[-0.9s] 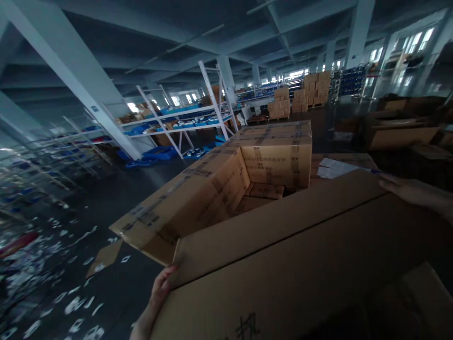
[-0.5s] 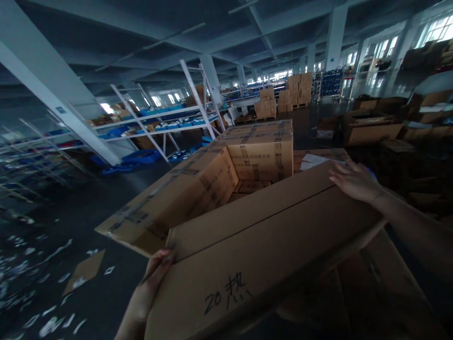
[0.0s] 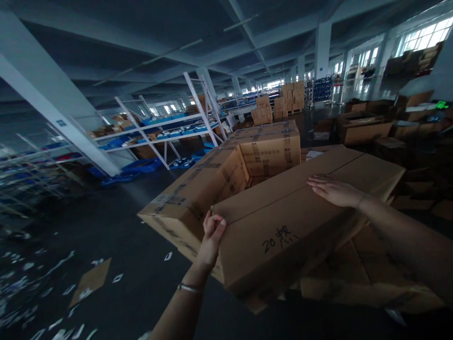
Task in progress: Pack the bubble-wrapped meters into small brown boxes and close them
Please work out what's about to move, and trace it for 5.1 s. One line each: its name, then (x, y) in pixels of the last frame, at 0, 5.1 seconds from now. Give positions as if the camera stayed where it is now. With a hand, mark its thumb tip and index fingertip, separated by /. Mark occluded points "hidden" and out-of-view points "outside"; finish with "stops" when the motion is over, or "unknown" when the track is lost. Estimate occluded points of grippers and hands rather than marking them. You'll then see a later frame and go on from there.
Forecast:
large carton with handwritten 20: (297, 217) (243, 241)
left hand: (222, 222)/(222, 221) (209, 235)/(208, 221)

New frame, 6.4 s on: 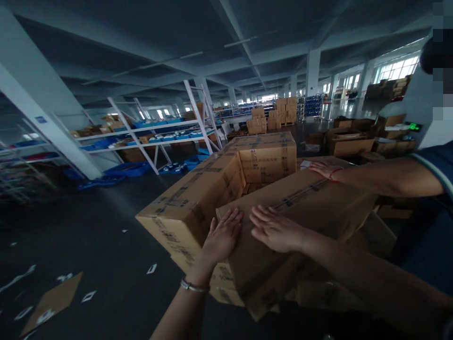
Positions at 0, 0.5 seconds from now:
large carton with handwritten 20: (290, 231) (283, 219)
right hand: (253, 242)/(248, 226) (308, 184)/(310, 177)

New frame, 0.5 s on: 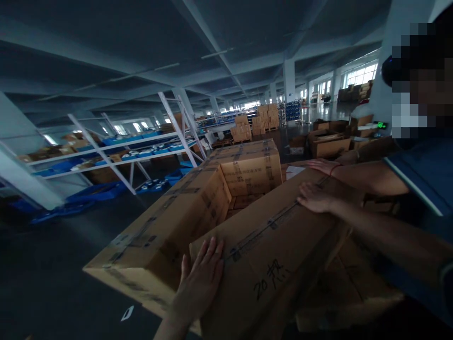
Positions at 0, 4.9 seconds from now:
large carton with handwritten 20: (273, 250) (355, 129)

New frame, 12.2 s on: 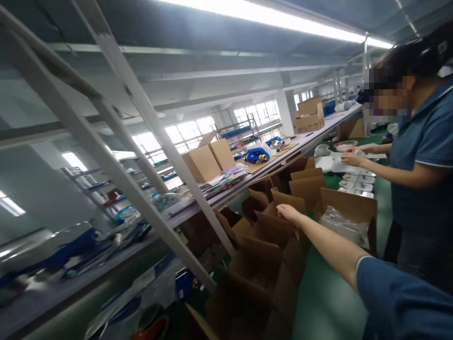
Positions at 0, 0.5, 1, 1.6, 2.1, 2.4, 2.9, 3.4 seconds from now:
small empty brown box: hidden (257, 262) (268, 270) stops
small empty brown box: (275, 230) (292, 208) stops
small brown box with bubble-wrapped meter: (345, 221) (345, 221) (349, 214) (350, 246) (341, 258) (336, 264) (352, 267) (347, 269)
right hand: (278, 205)/(278, 207) (330, 260)/(322, 247) (360, 231)/(373, 217) (383, 247)/(368, 227) (347, 231)/(337, 235) (341, 244)/(333, 230) (361, 245)/(349, 250) (372, 267)/(335, 258)

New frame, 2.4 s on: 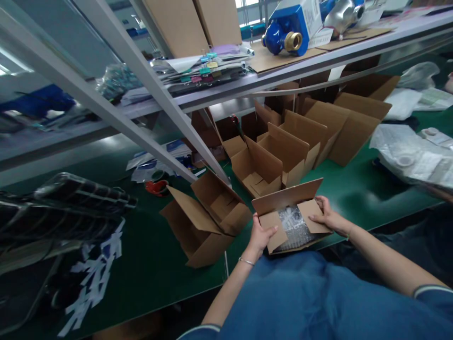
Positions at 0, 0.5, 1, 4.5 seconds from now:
small brown box with bubble-wrapped meter: (292, 223) (304, 236) (298, 234) (241, 232)
left hand: (277, 224)/(263, 211) (272, 235)/(282, 226) (290, 257)/(293, 217) (237, 248)/(224, 223)
right hand: (310, 215)/(314, 195) (331, 226)/(314, 223) (323, 248)/(294, 224) (304, 197)/(306, 185)

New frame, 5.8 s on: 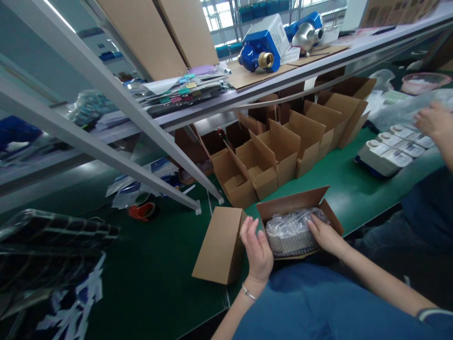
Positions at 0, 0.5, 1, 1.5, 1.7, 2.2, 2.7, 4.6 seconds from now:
small brown box with bubble-wrapped meter: (221, 246) (221, 246) (221, 246) (221, 246) (221, 246) (221, 246) (221, 246) (174, 292)
small brown box with bubble-wrapped meter: (297, 229) (297, 227) (305, 235) (302, 232) (301, 232) (297, 227) (295, 226) hidden
left hand: (263, 232)/(260, 219) (277, 228)/(275, 214) (282, 252)/(291, 226) (300, 261)/(298, 221) (307, 259)/(301, 226) (293, 258)/(302, 236) (288, 260)/(296, 241) (167, 302)/(170, 282)
right hand: (312, 224)/(307, 218) (318, 217)/(312, 199) (334, 236)/(311, 225) (327, 247)/(301, 226) (320, 248)/(302, 234) (323, 245)/(306, 238) (326, 249)/(309, 239) unknown

